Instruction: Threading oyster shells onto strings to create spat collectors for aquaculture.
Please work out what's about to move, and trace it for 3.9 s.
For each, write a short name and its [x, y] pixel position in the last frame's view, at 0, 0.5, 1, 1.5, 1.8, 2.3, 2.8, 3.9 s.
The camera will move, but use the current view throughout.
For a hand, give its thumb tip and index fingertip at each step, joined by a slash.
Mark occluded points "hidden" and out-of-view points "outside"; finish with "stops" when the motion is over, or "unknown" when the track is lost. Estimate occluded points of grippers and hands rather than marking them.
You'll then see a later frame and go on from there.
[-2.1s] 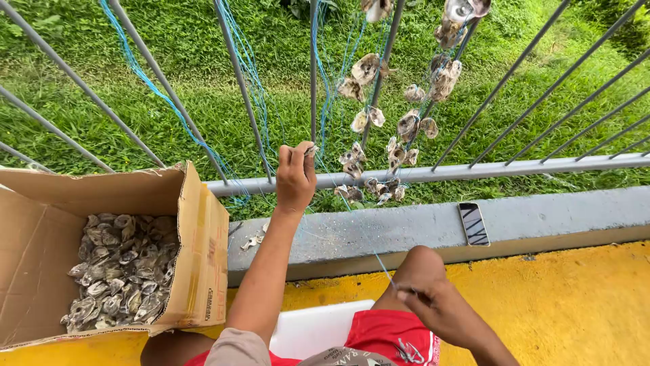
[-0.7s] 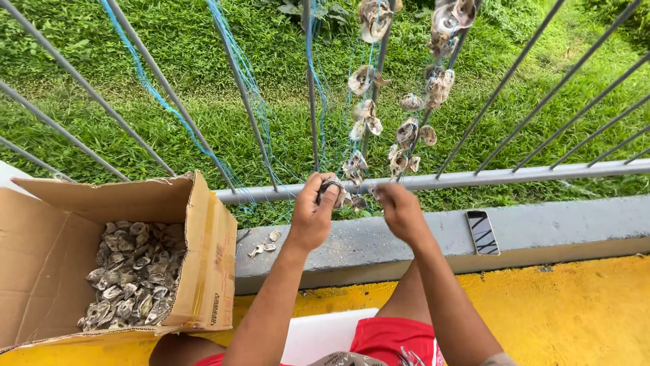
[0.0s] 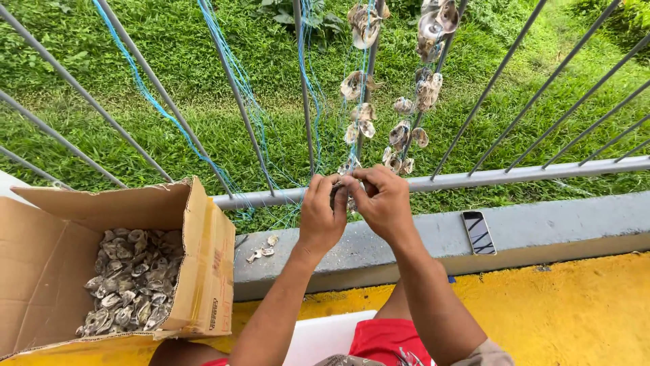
blue string with threading needle: [345, 180] [357, 158] [356, 173] [340, 187] [385, 168] [338, 246] [392, 271] [425, 311]
dark gray oyster shell: [337, 189] [349, 157] [340, 166] [334, 169] [321, 171] [342, 172] [352, 173] [352, 173]
left hand: [345, 187]/[341, 179] [353, 160]/[347, 148] [341, 164]/[338, 157] [333, 168]/[328, 157] [320, 165]/[327, 165] [344, 167]/[342, 164] [241, 219]/[243, 212] [283, 241]/[282, 241]
right hand: [346, 182]/[350, 173] [362, 160]/[361, 165] [359, 173]/[356, 175] [346, 189]/[340, 182] [380, 175]/[379, 179] [338, 244]/[335, 247] [393, 272]/[395, 263] [427, 322]/[423, 317]

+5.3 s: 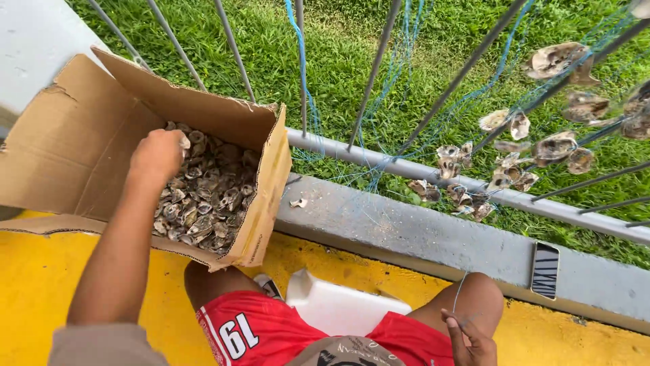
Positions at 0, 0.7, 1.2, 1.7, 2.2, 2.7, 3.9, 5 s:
blue string with threading needle: [454, 312] [461, 314] [466, 316] [468, 329] [467, 333] [479, 323] [535, 336] [514, 326]
handful of oyster shells: hidden hidden hidden hidden hidden hidden [375, 176] [334, 198]
left hand: [176, 146]/[180, 141] [226, 203]/[233, 173] [232, 195]/[238, 169] [238, 213]/[246, 185] [231, 210]/[244, 186] [223, 198]/[220, 161] [340, 195]/[360, 147] [317, 215]/[328, 186]

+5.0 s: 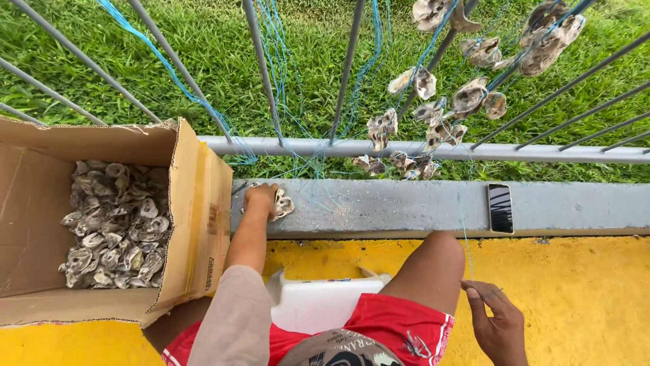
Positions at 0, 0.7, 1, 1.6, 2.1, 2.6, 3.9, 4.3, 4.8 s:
blue string with threading needle: [472, 282] [476, 279] [474, 277] [485, 294] [369, 243] [346, 238] [344, 250] [382, 269] [420, 289]
gray-white oyster shell: hidden hidden hidden [281, 196] [332, 248] [349, 247] [343, 259] [345, 221] [349, 178]
left hand: [269, 222]/[273, 188] [262, 222]/[272, 185] [282, 214]/[276, 197] [289, 213]/[290, 210] [329, 261]/[322, 258] [341, 240]/[341, 225] [352, 255]/[356, 252] [349, 219]/[349, 214] [352, 174]/[350, 167]
right hand: [471, 290]/[467, 283] [477, 289]/[473, 280] [488, 288]/[482, 277] [501, 298]/[493, 283] [375, 255]/[368, 241] [363, 250]/[354, 236] [355, 262]/[351, 252] [396, 281]/[401, 284] [432, 295]/[433, 298]

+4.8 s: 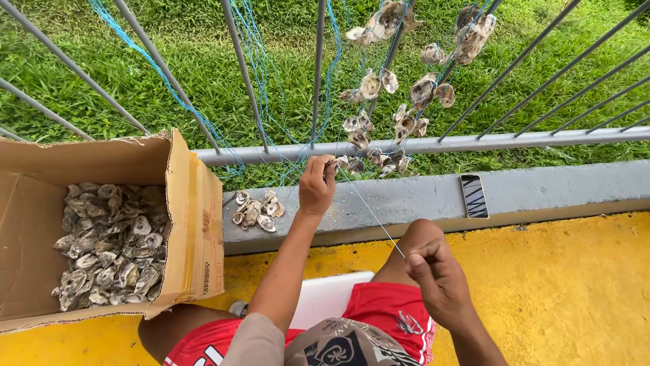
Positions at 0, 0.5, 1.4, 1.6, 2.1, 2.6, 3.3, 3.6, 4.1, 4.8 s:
blue string with threading needle: [402, 254] [394, 245] [371, 179] [385, 180] [346, 216] [362, 223] [389, 234] [388, 235] [393, 232] [424, 221]
gray-white oyster shell: [331, 167] [332, 169] [359, 206] [368, 209] [351, 207] hidden hidden hidden hidden [340, 182]
left hand: [333, 163]/[331, 157] [330, 167]/[328, 160] [346, 200]/[347, 193] [351, 202]/[350, 201] [337, 199]/[339, 196] [266, 197]/[264, 192] [265, 221]/[260, 225] [264, 223]/[256, 224] [271, 217]/[262, 211] [268, 205]/[264, 199]
right hand: [413, 257]/[415, 260] [397, 246]/[398, 244] [360, 173]/[355, 169] [387, 178]/[378, 176] [348, 227]/[343, 222] [373, 223]/[380, 209] [401, 248]/[394, 240] [398, 246]/[390, 238] [404, 244]/[397, 235] [454, 246]/[440, 225]

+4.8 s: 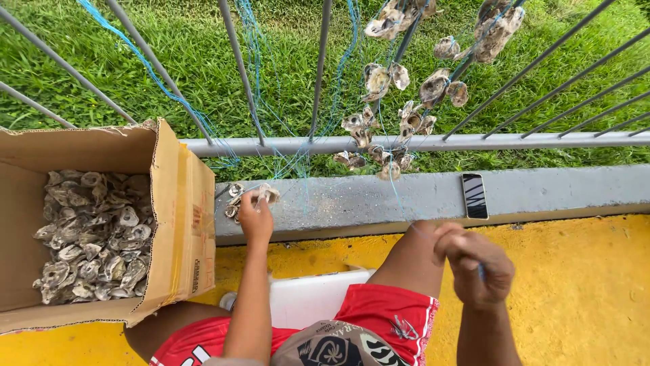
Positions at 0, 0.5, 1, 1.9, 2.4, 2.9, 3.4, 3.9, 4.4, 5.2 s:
blue string with threading needle: [432, 236] [340, 242] [324, 247] [328, 241] [343, 234] [355, 242] [345, 215] [340, 223] [342, 231] [336, 225]
pale white oyster shell: [264, 195] [260, 244] [303, 252] [322, 251] [321, 229] [315, 219] [327, 236] [330, 245] [327, 243] [317, 240]
left hand: [264, 201]/[259, 194] [258, 238]/[255, 233] [303, 245]/[307, 237] [331, 245]/[332, 237] [321, 225]/[320, 218] [319, 222]/[319, 213] [332, 231]/[328, 226] [336, 239]/[332, 237] [331, 236]/[329, 233] [318, 234]/[314, 231]
right hand: [463, 265]/[449, 242] [347, 241]/[347, 239] [328, 251]/[329, 246] [328, 247]/[324, 236] [349, 230]/[349, 228] [358, 243]/[357, 239] [345, 217]/[343, 211] [342, 222]/[339, 218] [341, 234]/[340, 230] [340, 228]/[334, 221]

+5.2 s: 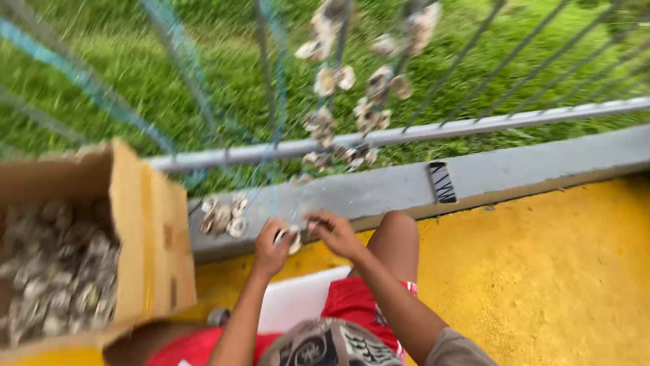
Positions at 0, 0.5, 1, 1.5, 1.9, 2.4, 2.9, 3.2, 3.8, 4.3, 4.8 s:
blue string with threading needle: [308, 223] [311, 212] [296, 214] [307, 217] [314, 238] [320, 234] [300, 214] [293, 219] [301, 230] [300, 219] [298, 228]
pale white oyster shell: [289, 239] [288, 236] [289, 238] [290, 239] [299, 239] [291, 224] [296, 224] [288, 229] [295, 235] [300, 233] [300, 233]
left hand: [291, 233]/[286, 230] [291, 229]/[287, 228] [294, 230]/[288, 229] [294, 232]/[289, 229] [302, 229]/[297, 227] [301, 217]/[296, 216] [307, 222]/[303, 223] [295, 223]/[290, 221] [300, 232]/[301, 231] [298, 232]/[303, 228] [295, 230]/[297, 224]
right hand: [312, 225]/[305, 219] [312, 215]/[313, 208] [296, 214]/[295, 208] [305, 223]/[304, 218] [311, 243]/[308, 239] [323, 236]/[321, 234] [305, 217]/[301, 210] [303, 222]/[298, 218] [310, 234]/[305, 229] [304, 235]/[302, 228] [300, 233]/[301, 225]

